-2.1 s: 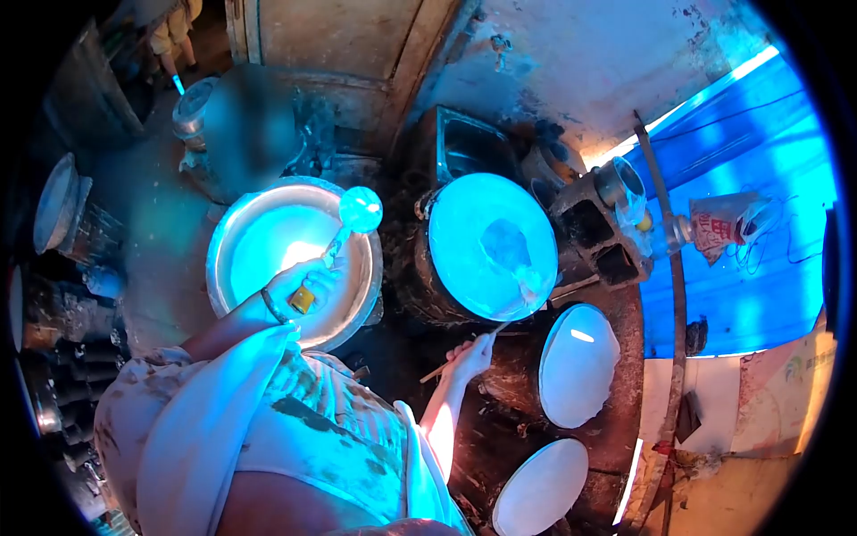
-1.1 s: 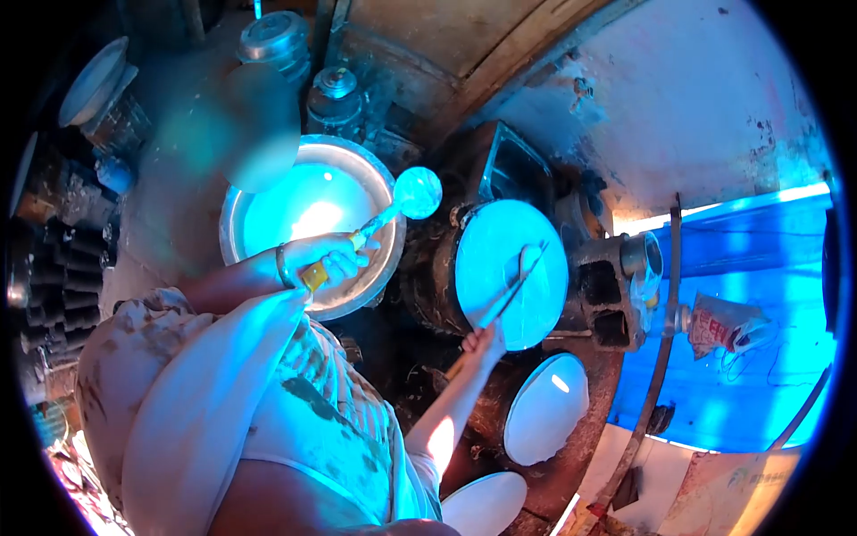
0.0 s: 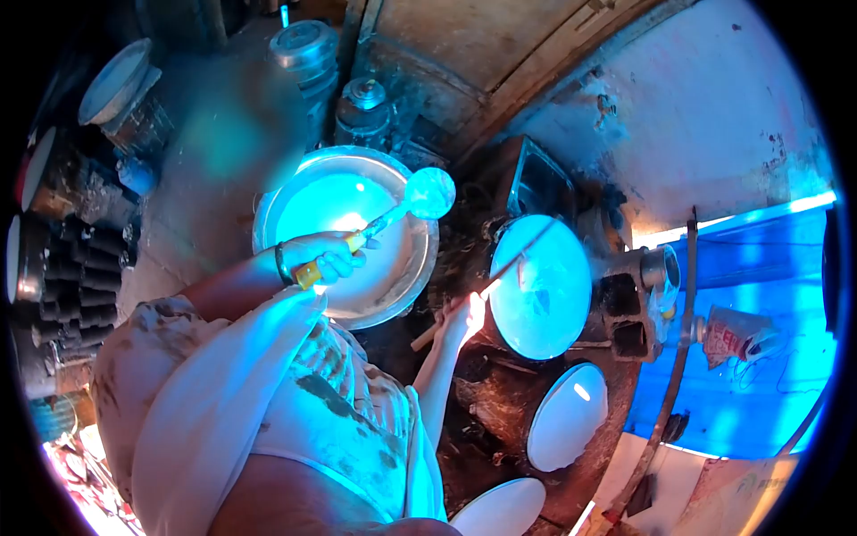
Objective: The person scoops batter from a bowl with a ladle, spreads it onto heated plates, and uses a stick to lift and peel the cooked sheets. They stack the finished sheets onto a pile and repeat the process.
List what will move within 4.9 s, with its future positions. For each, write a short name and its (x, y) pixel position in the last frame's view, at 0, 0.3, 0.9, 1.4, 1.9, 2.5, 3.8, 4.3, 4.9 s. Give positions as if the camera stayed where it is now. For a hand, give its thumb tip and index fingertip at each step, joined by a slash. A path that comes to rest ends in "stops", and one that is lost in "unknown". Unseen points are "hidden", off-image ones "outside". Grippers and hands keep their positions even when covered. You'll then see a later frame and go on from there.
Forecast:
metal ladle with yellow handle: (382, 224) (352, 216) (479, 245) (505, 301) (519, 252) (353, 205) (585, 305) (582, 311) (611, 303)
long flat wooden stick: (487, 288) (482, 326) (485, 352) (477, 342) (511, 328) (550, 364) (558, 353) (554, 351) (584, 360)
left hand: (347, 252)/(369, 246) (319, 244)/(347, 234) (454, 268)/(469, 264) (501, 333)/(499, 335) (510, 252)/(514, 268) (338, 227)/(348, 232) (572, 322)/(570, 320) (569, 328)/(568, 329) (608, 300)/(613, 306)
right hand: (472, 292)/(468, 295) (474, 333)/(470, 330) (487, 349)/(481, 348) (476, 338)/(467, 343) (503, 333)/(504, 328) (537, 362)/(538, 360) (557, 355)/(553, 351) (560, 360)/(554, 356) (573, 367)/(573, 358)

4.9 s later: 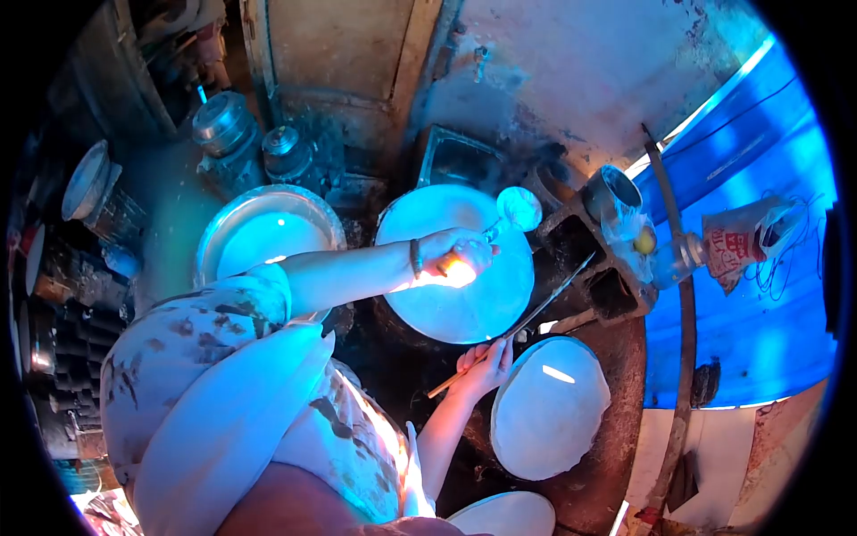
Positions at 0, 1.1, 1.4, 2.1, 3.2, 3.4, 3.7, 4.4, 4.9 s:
metal ladle with yellow handle: (489, 236) (325, 185) (376, 266) (413, 318) outside outside outside outside (274, 322)
long flat wooden stick: (516, 330) (420, 369) (496, 471) (588, 487) hidden hidden outside outside (286, 484)
thin round cooked sheet: (550, 407) (550, 407) (554, 415) (568, 413) hidden hidden hidden hidden hidden
left hand: (483, 233)/(494, 239) (322, 206)/(335, 204) (359, 285)/(375, 289) (397, 331)/(394, 340) outside outside outside outside (258, 389)/(266, 399)
right hand: (499, 341)/(501, 331) (414, 365)/(414, 367) (507, 465)/(501, 468) (564, 466)/(562, 469) unknown

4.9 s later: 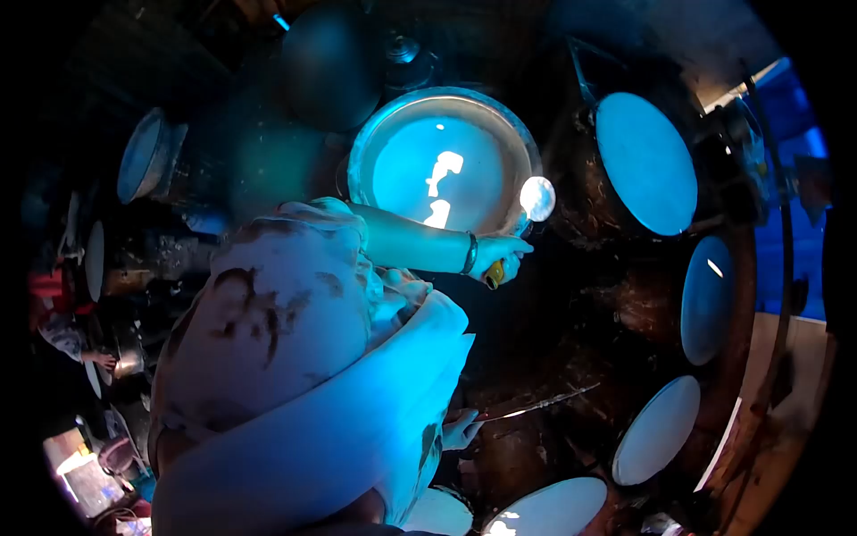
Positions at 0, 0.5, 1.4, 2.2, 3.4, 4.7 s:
metal ladle with yellow handle: (518, 233) (441, 230) (414, 98) (706, 275) (722, 330) (723, 258)
long flat wooden stick: (522, 410) (520, 321) (554, 171) (662, 314) (691, 357) (708, 333)
left hand: (504, 311)/(510, 321) (468, 313)/(479, 319) (388, 157)/(410, 151) (698, 292)/(696, 298) (711, 322)/(720, 326) (708, 276)/(707, 260)
right hand: (490, 424)/(500, 425) (477, 347)/(485, 338) (518, 270)/(531, 244) (622, 336)/(632, 334) (693, 360)/(691, 359) (704, 351)/(702, 347)

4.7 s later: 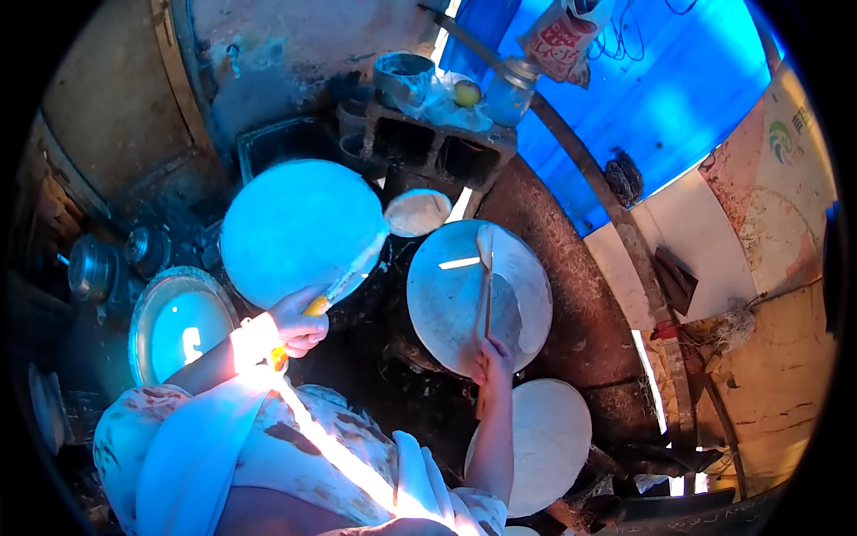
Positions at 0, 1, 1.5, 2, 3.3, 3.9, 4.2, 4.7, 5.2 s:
metal ladle with yellow handle: (354, 275) (332, 257) (331, 250) (320, 255) (207, 302) (244, 310) (261, 310) (268, 307) (289, 317)
long flat wooden stick: (485, 322) (478, 302) (472, 324) (499, 335) (395, 382) (429, 399) (441, 404) (461, 408) (502, 381)
left hand: (320, 327)/(340, 293) (316, 329)/(331, 295) (314, 325)/(331, 290) (307, 319)/(327, 282) (203, 344)/(219, 322) (233, 348)/(252, 331) (246, 339)/(268, 330) (255, 336)/(280, 326) (268, 355)/(296, 340)
right hand: (491, 345)/(492, 338) (493, 344)/(493, 341) (503, 360)/(501, 354) (518, 338)/(517, 330) (386, 381)/(380, 384) (411, 381)/(411, 376) (431, 410)/(427, 409) (434, 416)/(435, 411) (495, 386)/(491, 381)

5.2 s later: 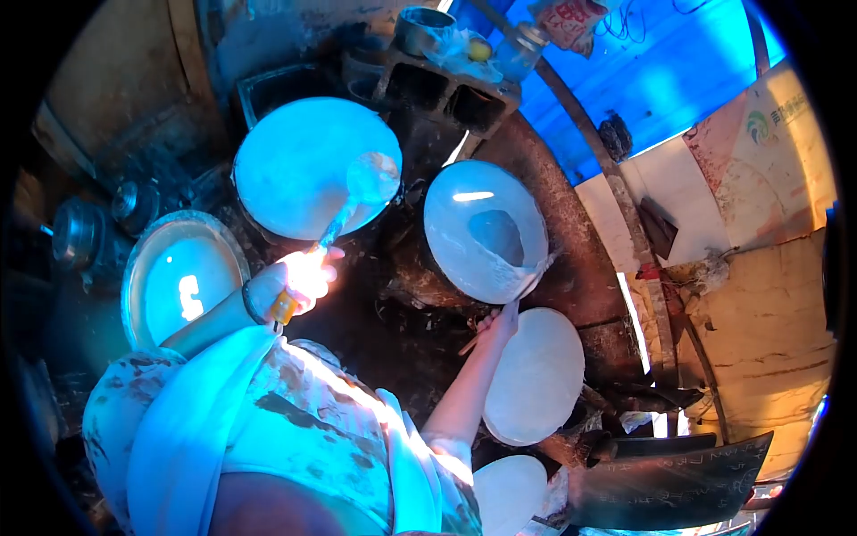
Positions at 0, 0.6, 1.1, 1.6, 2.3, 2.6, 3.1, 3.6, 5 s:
metal ladle with yellow handle: (333, 232) (344, 247) (332, 244) (317, 227) (310, 235) (299, 237) (386, 224) (459, 230) (334, 224)
long flat wooden stick: (512, 306) (462, 291) (499, 301) (479, 292) (432, 263) (435, 282) (474, 315) (473, 292) (450, 295)
left hand: (311, 270)/(338, 256) (325, 260)/(355, 262) (312, 272)/(342, 263) (294, 266)/(318, 256) (288, 282)/(318, 261) (278, 286)/(303, 266) (363, 253)/(377, 254) (467, 257)/(457, 248) (330, 254)/(344, 255)
right hand: (505, 310)/(501, 307) (467, 286)/(460, 285) (493, 302)/(481, 309) (483, 311)/(477, 316) (414, 263)/(413, 258) (425, 292)/(424, 286) (463, 321)/(463, 313) (471, 297)/(463, 299) (439, 302)/(446, 297)

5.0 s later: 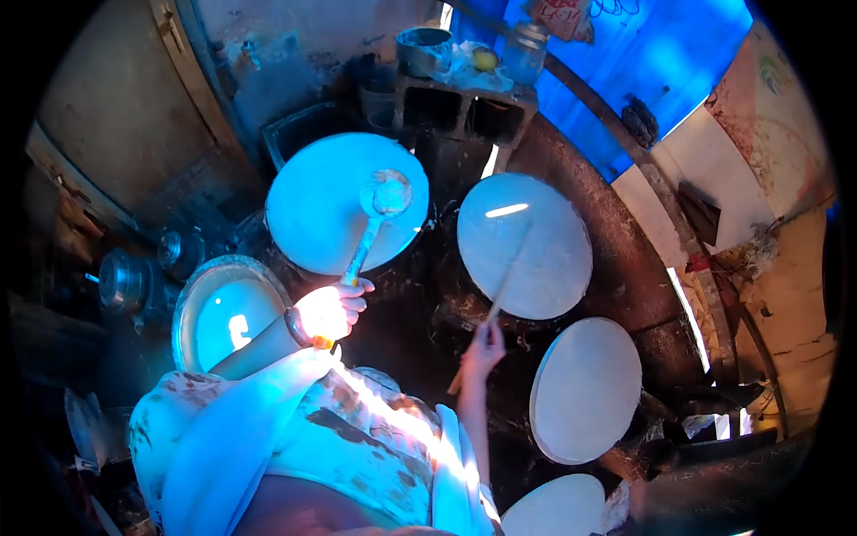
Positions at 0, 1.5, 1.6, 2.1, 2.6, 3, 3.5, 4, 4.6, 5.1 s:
metal ladle with yellow handle: (359, 255) (501, 443) (499, 446) (473, 423) (475, 431) (480, 509) outside outside outside outside
long flat wooden stick: (493, 311) (486, 474) (484, 477) (459, 456) (446, 465) (442, 528) outside outside outside outside
left hand: (359, 285)/(372, 284) (479, 467)/(492, 457) (474, 465)/(490, 459) (450, 447)/(461, 444) (448, 445)/(461, 445) (458, 519)/(463, 526) outside outside outside outside

